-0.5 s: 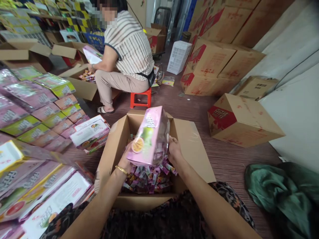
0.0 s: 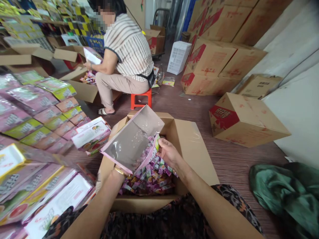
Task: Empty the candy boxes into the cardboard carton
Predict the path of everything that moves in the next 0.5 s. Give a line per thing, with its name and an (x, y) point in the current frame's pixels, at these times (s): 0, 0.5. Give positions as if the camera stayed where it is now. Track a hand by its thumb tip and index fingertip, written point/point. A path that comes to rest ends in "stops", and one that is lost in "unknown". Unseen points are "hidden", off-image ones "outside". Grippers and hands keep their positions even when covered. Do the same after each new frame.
pink passion fruit candy box: (134, 140) (144, 144)
right hand: (159, 140)/(158, 143) (164, 138)/(166, 142)

